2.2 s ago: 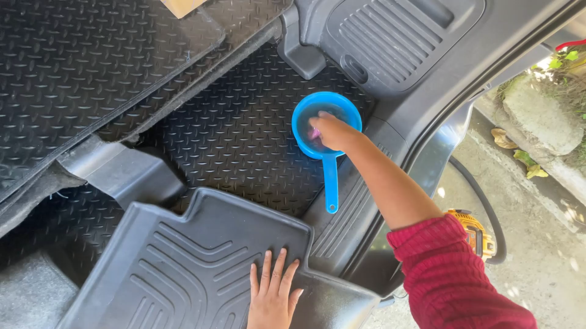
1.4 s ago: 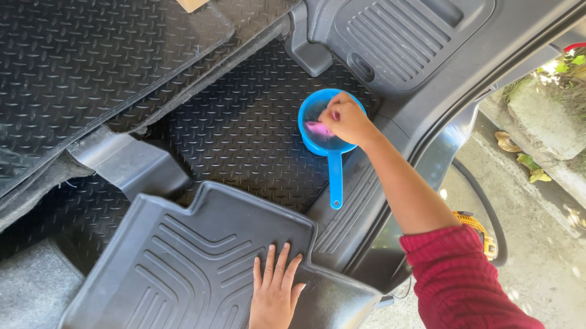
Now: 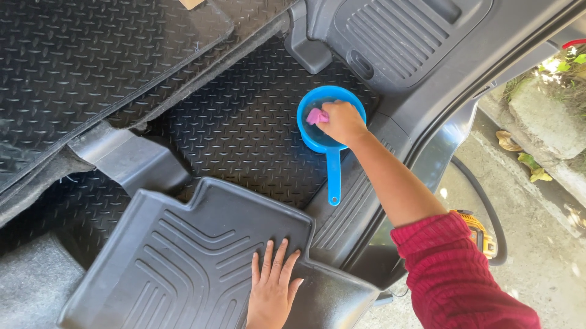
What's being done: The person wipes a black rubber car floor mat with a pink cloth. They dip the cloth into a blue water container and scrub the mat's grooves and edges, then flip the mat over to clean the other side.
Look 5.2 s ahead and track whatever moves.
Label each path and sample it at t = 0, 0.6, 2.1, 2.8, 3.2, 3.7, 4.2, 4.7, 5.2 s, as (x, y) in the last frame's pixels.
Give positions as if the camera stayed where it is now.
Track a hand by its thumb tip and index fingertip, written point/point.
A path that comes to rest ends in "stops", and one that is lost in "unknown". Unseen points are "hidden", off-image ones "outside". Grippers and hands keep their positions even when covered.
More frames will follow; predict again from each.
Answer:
pink cloth: (318, 116) (332, 116) (332, 108) (323, 115) (317, 192) outside (288, 306) (249, 316) (253, 283)
black rubber car floor mat: (212, 274) (213, 275) (215, 273) (215, 273) (226, 287) (226, 287) (236, 286) (235, 294) (238, 292)
left hand: (302, 277)/(298, 252) (301, 278)/(297, 252) (301, 278)/(297, 251) (302, 278)/(299, 252) (270, 301)/(267, 277) outside outside outside outside
right hand: (314, 121)/(326, 121) (335, 122)/(325, 119) (319, 98)/(329, 117) (321, 93)/(322, 93) (332, 209)/(334, 160) outside/(258, 327) outside/(291, 309) outside (248, 300)/(255, 268)

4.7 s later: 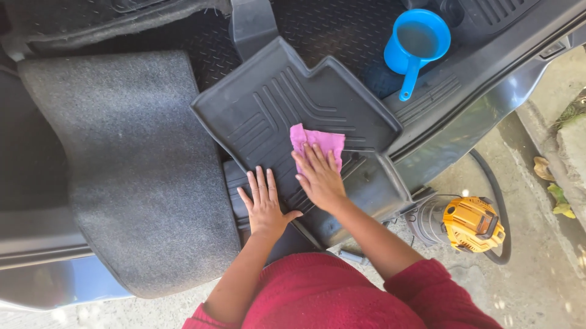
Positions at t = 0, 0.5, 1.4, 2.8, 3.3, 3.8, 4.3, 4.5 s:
pink cloth: (316, 148) (319, 137) (286, 161) (347, 146) (296, 155) (311, 139) (299, 141) (281, 176)
left hand: (301, 216)/(270, 171) (294, 212)/(265, 170) (291, 213)/(263, 167) (293, 216)/(272, 170) (295, 216)/(274, 167) (295, 217)/(271, 168) (295, 217)/(270, 167) (290, 222)/(269, 167)
right hand: (296, 175)/(292, 152) (310, 149)/(325, 125) (302, 175)/(304, 164) (335, 166)/(354, 145) (296, 181)/(296, 166) (314, 159)/(314, 148) (312, 152)/(311, 139) (290, 196)/(288, 186)

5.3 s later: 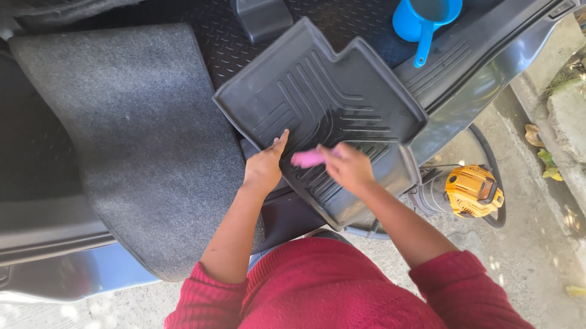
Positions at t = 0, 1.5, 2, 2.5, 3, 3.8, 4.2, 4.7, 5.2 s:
pink cloth: (309, 158) (406, 122) (339, 119) (306, 137) (331, 106) (315, 135) (309, 117) (288, 75) (327, 124)
left hand: (271, 163)/(286, 132) (312, 168)/(289, 135) (328, 185)/(299, 137) (318, 185)/(290, 138) (314, 176)/(274, 134) (312, 177)/(274, 135) (313, 174)/(274, 131) stops
right hand: (330, 162)/(319, 150) (396, 144)/(405, 127) (342, 131)/(356, 138) (315, 166)/(304, 147) (324, 133)/(327, 112) (315, 155)/(316, 136) (315, 127)/(310, 118) (295, 84)/(290, 74) (333, 141)/(330, 128)

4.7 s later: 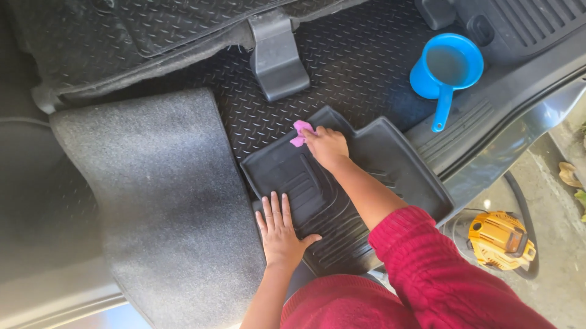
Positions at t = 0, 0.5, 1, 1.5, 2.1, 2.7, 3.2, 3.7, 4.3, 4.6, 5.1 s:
pink cloth: (302, 133) (338, 188) (313, 143) (290, 177) (290, 207) (291, 203) (288, 188) (312, 169) (315, 161) (268, 183) (278, 177)
left hand: (321, 238)/(284, 196) (322, 238)/(286, 194) (322, 237)/(285, 195) (322, 238)/(282, 195) (292, 239)/(275, 193) (306, 247)/(273, 194) (307, 245)/(268, 196) stops
right hand: (308, 141)/(303, 132) (345, 205)/(342, 191) (317, 151)/(315, 144) (291, 197)/(287, 188) (292, 234)/(287, 227) (295, 220)/(296, 214) (290, 199)/(295, 194) (321, 177)/(323, 171) (327, 168)/(324, 163) (278, 195)/(277, 191) (282, 189)/(284, 182)

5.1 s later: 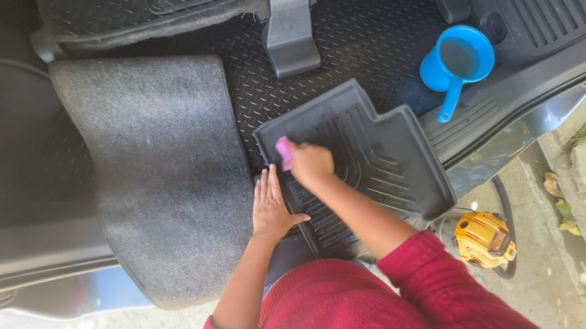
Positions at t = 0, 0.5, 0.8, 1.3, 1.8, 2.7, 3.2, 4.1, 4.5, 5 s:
pink cloth: (285, 152) (298, 142) (291, 143) (270, 149) (286, 134) (275, 126) (321, 103) (287, 187) (322, 216) (321, 225)
black rubber car floor mat: (354, 171) (356, 170) (356, 169) (356, 168) (354, 166) (356, 162) (353, 164) (362, 174) (372, 180) (368, 182)
left hand: (309, 220)/(272, 168) (311, 218)/(273, 168) (310, 219)/(274, 168) (312, 218)/(274, 167) (311, 218)/(283, 168) (313, 215)/(285, 167) (312, 214)/(286, 167) (315, 219)/(274, 165) (316, 221)/(299, 177) (295, 167)/(275, 140)
right hand: (288, 164)/(290, 158) (302, 152)/(304, 150) (301, 150)/(301, 146) (276, 156)/(274, 154) (291, 142)/(295, 141) (278, 134)/(281, 136) (330, 110)/(329, 106) (295, 195)/(293, 191) (330, 219)/(329, 218) (331, 228)/(329, 226)

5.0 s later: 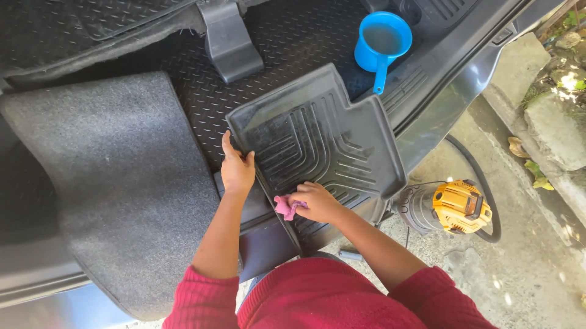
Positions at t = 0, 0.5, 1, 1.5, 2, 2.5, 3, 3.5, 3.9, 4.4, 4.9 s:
pink cloth: (287, 207) (316, 173) (294, 154) (298, 172) (272, 139) (310, 174) (294, 151) (328, 146) (329, 132) (309, 146) (369, 164)
black rubber car floor mat: (320, 157) (289, 186) (287, 189) (289, 186) (289, 186) (287, 185) (289, 186) (290, 187) (299, 185) (302, 184) (304, 182)
left hand: (251, 156)/(226, 133) (227, 220)/(190, 206) (291, 216)/(260, 173) (291, 213)/(261, 170) (290, 212)/(261, 170) (290, 213)/(261, 169) (292, 211)/(260, 170) (311, 189)/(290, 145) (328, 178)/(304, 132) stops
right hand: (296, 208)/(294, 206) (315, 181)/(317, 162) (298, 178)/(291, 154) (307, 192)/(296, 174) (275, 152)/(266, 134) (320, 187)/(310, 175) (303, 159)/(297, 144) (329, 161)/(332, 140) (333, 140)/(334, 128) (314, 154)/(312, 149) (374, 173)/(373, 166)

